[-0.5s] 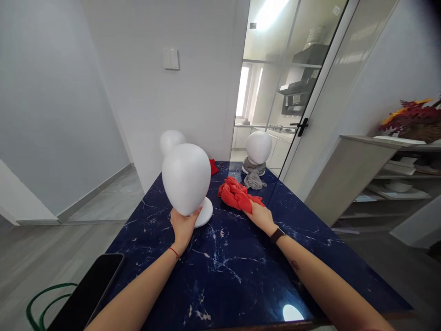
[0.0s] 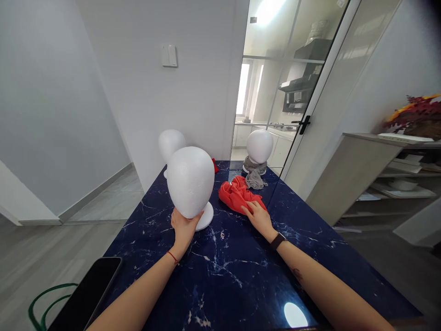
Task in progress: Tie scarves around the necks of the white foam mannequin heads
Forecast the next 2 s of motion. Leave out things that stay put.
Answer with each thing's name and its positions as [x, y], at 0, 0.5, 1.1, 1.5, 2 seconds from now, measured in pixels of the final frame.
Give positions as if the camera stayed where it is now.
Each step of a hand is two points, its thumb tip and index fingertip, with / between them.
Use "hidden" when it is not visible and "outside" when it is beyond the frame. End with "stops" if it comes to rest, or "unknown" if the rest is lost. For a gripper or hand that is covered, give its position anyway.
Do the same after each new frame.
coral red scarf: [239, 197] [239, 204] [241, 207] [243, 207] [244, 203]
right hand: [243, 207]/[244, 203] [239, 220]/[232, 216] [226, 224]/[230, 211] [228, 222]/[235, 220] [237, 210]/[242, 215]

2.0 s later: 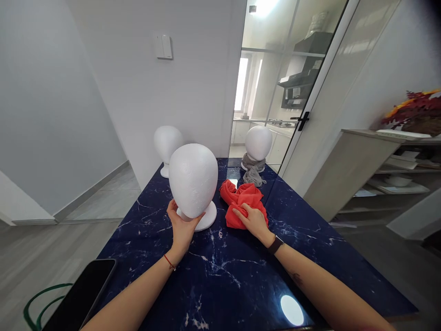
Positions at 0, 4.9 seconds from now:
left hand: [203, 213]/[175, 199] [229, 204]/[216, 214]

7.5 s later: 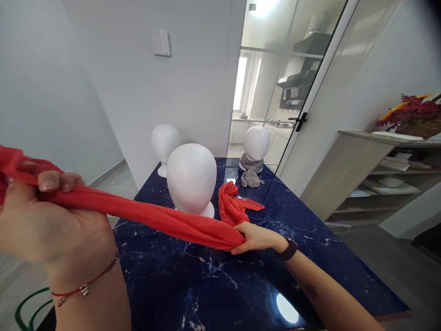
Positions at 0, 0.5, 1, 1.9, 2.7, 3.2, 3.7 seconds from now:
coral red scarf: [186, 226] [200, 176] [199, 208] [199, 185] [227, 190] [228, 212] [223, 217]
right hand: [233, 254]/[231, 247] [311, 138]/[321, 116] [249, 136]/[249, 148] [267, 160]/[262, 159] unknown

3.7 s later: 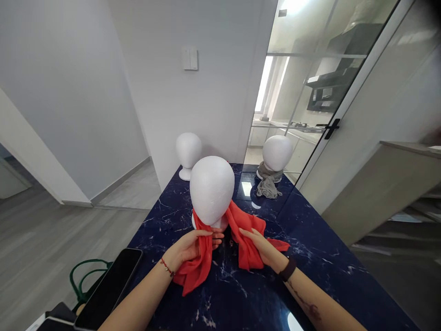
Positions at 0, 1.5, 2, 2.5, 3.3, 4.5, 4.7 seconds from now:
coral red scarf: [238, 227] [191, 268] [191, 232] [191, 204] [210, 248] stops

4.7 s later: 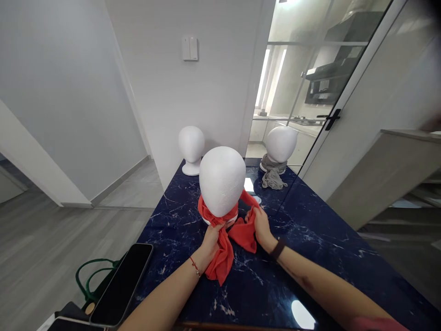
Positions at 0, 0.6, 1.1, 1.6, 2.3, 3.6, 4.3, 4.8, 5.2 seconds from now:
coral red scarf: [224, 239] [226, 240] [218, 220] [223, 235] [224, 240] [230, 229] [225, 224] stops
left hand: [228, 221]/[228, 215] [230, 232]/[229, 227] [180, 225]/[179, 211] [224, 225]/[223, 237] [229, 228]/[232, 233] [229, 236]/[225, 227] [221, 235]/[226, 227] [224, 238]/[226, 233] [225, 241]/[229, 234]
right hand: [251, 206]/[250, 211] [232, 227]/[229, 232] [231, 227]/[227, 228] [230, 231]/[224, 225] [233, 244]/[229, 247] unknown

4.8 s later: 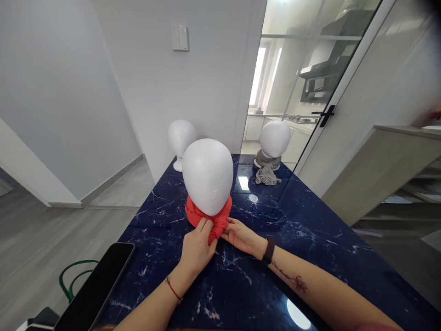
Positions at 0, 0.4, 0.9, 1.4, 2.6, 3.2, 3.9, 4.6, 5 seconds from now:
left hand: [211, 235]/[214, 230] [212, 239]/[216, 231] [212, 235]/[212, 219] [219, 233]/[218, 215] [203, 228]/[209, 221] [212, 230]/[208, 213] [205, 228]/[200, 231] [210, 231]/[206, 234] [213, 230]/[206, 238]
right hand: [221, 226]/[218, 220] [223, 217]/[220, 215] [226, 215]/[225, 212] [225, 211]/[222, 210] [215, 227]/[209, 214] [223, 211]/[217, 208] [237, 202]/[234, 203] [241, 206]/[239, 202] [208, 256]/[201, 259]

